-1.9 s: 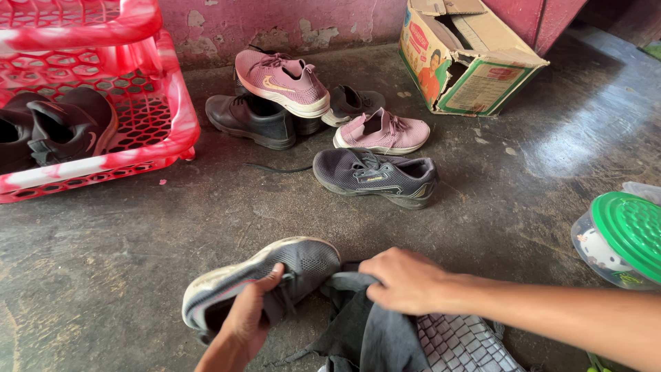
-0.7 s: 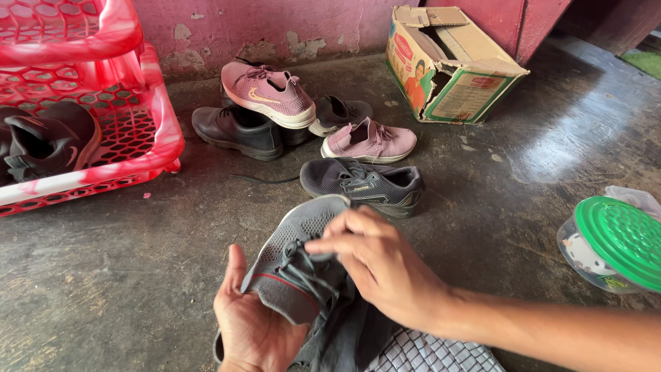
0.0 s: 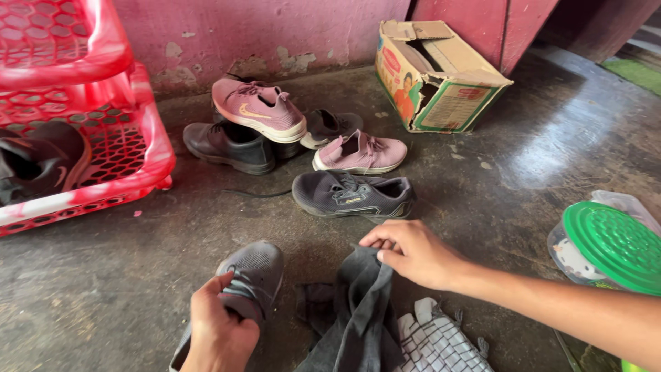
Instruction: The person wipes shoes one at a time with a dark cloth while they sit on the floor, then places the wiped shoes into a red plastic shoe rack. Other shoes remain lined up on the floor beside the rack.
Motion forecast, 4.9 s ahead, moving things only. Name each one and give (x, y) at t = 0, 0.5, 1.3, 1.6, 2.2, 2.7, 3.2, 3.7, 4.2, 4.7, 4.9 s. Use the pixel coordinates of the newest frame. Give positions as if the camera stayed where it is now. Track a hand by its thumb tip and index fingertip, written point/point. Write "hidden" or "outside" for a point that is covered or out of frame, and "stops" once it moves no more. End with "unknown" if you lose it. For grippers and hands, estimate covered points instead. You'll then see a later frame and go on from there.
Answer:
grey knit sneaker with red stripe: (243, 289) (283, 256) (276, 266) (288, 282) (286, 299) (323, 317) (272, 285) (206, 271) (228, 291) stops
dark grey cloth: (356, 315) (353, 322) (347, 337) (349, 353) (359, 335) (367, 298) (350, 345) (354, 315) (363, 291) (422, 235) (420, 316)
left hand: (216, 270)/(239, 267) (247, 255)/(268, 254) (264, 263)/(282, 261) (281, 283)/(298, 280) (243, 282)/(265, 283) (340, 335)/(339, 326) (290, 270)/(277, 283) (181, 261)/(205, 244) (322, 320)/(295, 271) (449, 309)/(451, 284) outside/(373, 328)
right hand: (381, 253)/(364, 243) (342, 255)/(337, 244) (309, 260)/(305, 254) (311, 275)/(305, 269) (400, 252)/(397, 247) (303, 236)/(294, 229) (341, 277)/(333, 273) (374, 237)/(376, 241) (357, 193)/(363, 212) (387, 70)/(387, 93) (345, 163)/(338, 186)

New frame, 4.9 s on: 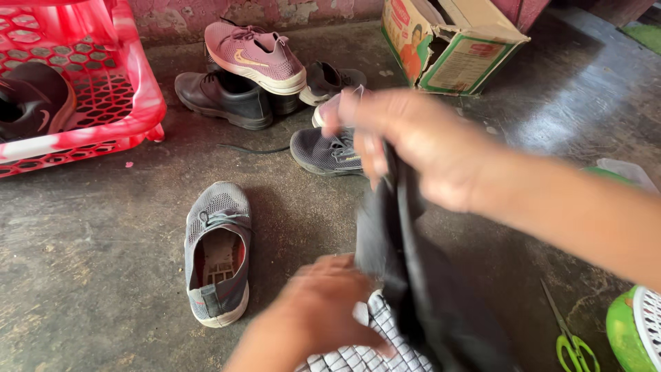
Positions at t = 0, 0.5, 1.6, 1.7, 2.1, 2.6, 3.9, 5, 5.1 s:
grey knit sneaker with red stripe: (218, 252) (212, 224) (295, 222) (291, 223) (293, 260) (256, 214) (273, 243) (296, 205) (298, 216)
dark grey cloth: (418, 274) (421, 301) (298, 265) (296, 264) (327, 256) (347, 263) (351, 251) (326, 255) (335, 286)
left hand: (378, 351)/(363, 289) (247, 273)/(204, 243) (277, 244)/(290, 243) (277, 236)/(294, 242) (277, 230)/(297, 236) (227, 219)/(247, 200) (299, 288)/(258, 265) (288, 242)/(282, 253) (284, 257)/(269, 260)
right hand: (343, 103)/(333, 133) (439, 225)/(432, 218) (287, 266)/(283, 229) (293, 257)/(288, 221) (298, 231)/(295, 205) (352, 283)/(339, 276) (352, 220)/(348, 192) (353, 259)/(322, 231) (364, 295)/(328, 297)

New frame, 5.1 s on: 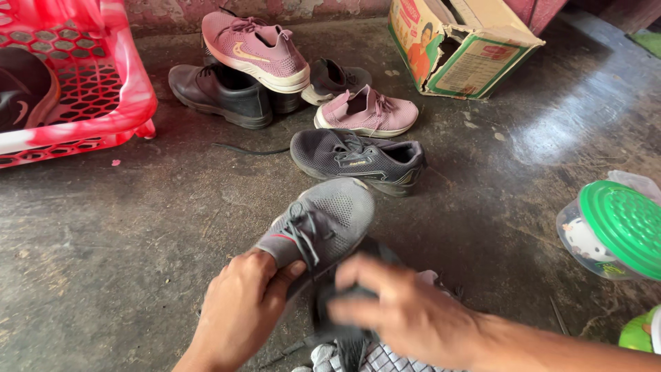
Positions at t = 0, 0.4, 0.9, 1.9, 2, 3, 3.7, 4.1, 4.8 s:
grey knit sneaker with red stripe: (310, 232) (277, 279) (290, 290) (276, 301) (278, 306) (278, 293) (300, 238) (305, 246) (305, 257)
dark grey cloth: (346, 305) (395, 269) (386, 246) (307, 276) (311, 281) (366, 300) (341, 238) (364, 226) (357, 224)
left hand: (291, 270)/(276, 273) (266, 302)/(263, 265) (274, 269)/(282, 269) (261, 278)/(273, 279) (259, 278)/(270, 277) (271, 273)/(284, 275) (277, 249)/(285, 250) (274, 239)/(287, 237) (301, 319)/(304, 304)
right hand: (376, 316)/(338, 317) (426, 243)/(408, 211) (386, 212)/(376, 183) (267, 251)/(224, 228) (275, 263)/(230, 249) (381, 369)/outside (371, 270)/(326, 222) (391, 246)/(346, 206) (391, 239)/(346, 181)

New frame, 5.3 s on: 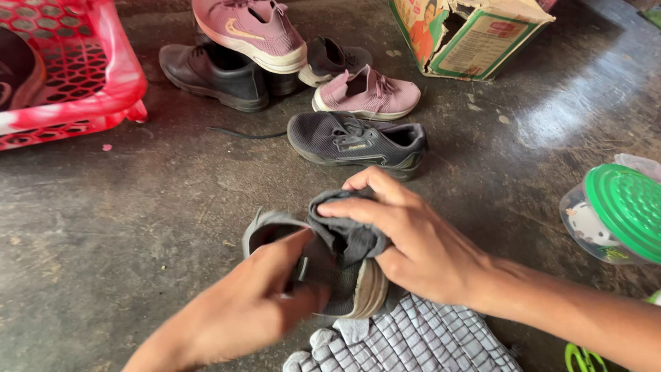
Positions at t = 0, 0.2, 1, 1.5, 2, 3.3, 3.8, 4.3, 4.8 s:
grey knit sneaker with red stripe: (315, 267) (312, 265) (273, 257) (263, 258) (250, 249) (228, 265) (222, 270) (267, 284) (247, 227)
dark grey cloth: (349, 227) (353, 206) (343, 239) (333, 288) (273, 216) (308, 288) (263, 258) (361, 293) (355, 285)
left hand: (320, 297)/(325, 265) (296, 219)/(308, 236) (232, 200)/(251, 215) (222, 201)/(240, 214) (212, 192)/(234, 202) (194, 196)/(218, 218) (205, 194)/(216, 213) (307, 277)/(288, 278) (273, 280)/(236, 262)
right hand: (374, 236)/(323, 207) (361, 241)/(327, 180) (358, 229)/(337, 206) (342, 253)/(329, 239) (287, 250)/(278, 231) (317, 249)/(292, 229) (297, 269)/(284, 243) (381, 243)/(374, 227) (371, 233)/(366, 218)

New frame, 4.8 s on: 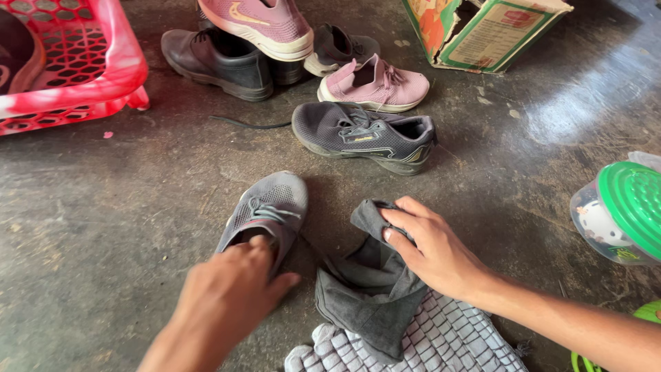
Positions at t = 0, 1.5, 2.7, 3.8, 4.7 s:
grey knit sneaker with red stripe: (263, 222) (330, 185) (248, 272) (315, 267) (318, 198)
dark grey cloth: (370, 284) (376, 289) (312, 298) (399, 319) (381, 213)
left hand: (288, 276)/(251, 257) (246, 245)/(270, 239) (305, 294)/(315, 281) (328, 264)/(335, 273) (240, 204)/(308, 183)
right hand: (388, 233)/(383, 217) (402, 279)/(385, 269) (288, 280)/(254, 255) (409, 300)/(380, 281) (382, 178)/(363, 142)

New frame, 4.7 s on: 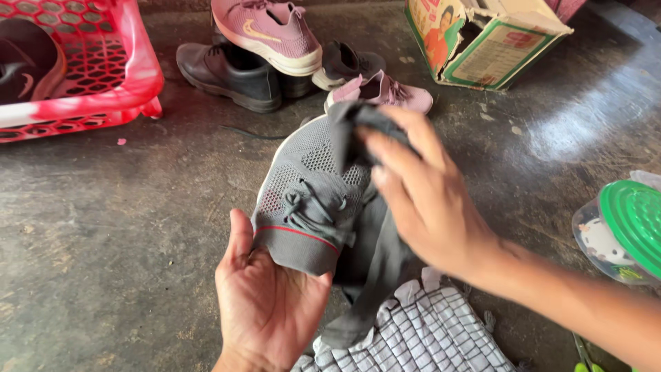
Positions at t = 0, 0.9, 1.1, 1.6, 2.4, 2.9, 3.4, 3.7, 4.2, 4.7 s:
grey knit sneaker with red stripe: (310, 202) (316, 211) (307, 182) (289, 231) (246, 289) (302, 240) (293, 222) (292, 247) (262, 258) (256, 256)
dark grey cloth: (372, 217) (367, 206) (313, 223) (322, 210) (330, 258) (368, 217) (378, 278) (420, 245) (335, 261) (336, 244)
left hand: (231, 206)/(301, 186) (260, 208)/(300, 204) (233, 186)/(292, 183) (210, 212)/(289, 203) (269, 222)/(332, 222) (218, 222)/(294, 221) (230, 184)/(274, 187) (274, 293)/(274, 281) (264, 270)/(279, 262) (212, 294)/(239, 204)
right hand: (374, 182)/(355, 146) (365, 186)/(348, 146) (331, 251)/(306, 209) (342, 241)/(326, 198) (339, 256)/(302, 226) (382, 211)/(353, 179) (398, 278)/(372, 258) (444, 207)/(433, 173) (370, 274)/(331, 258) (300, 276)/(285, 269)

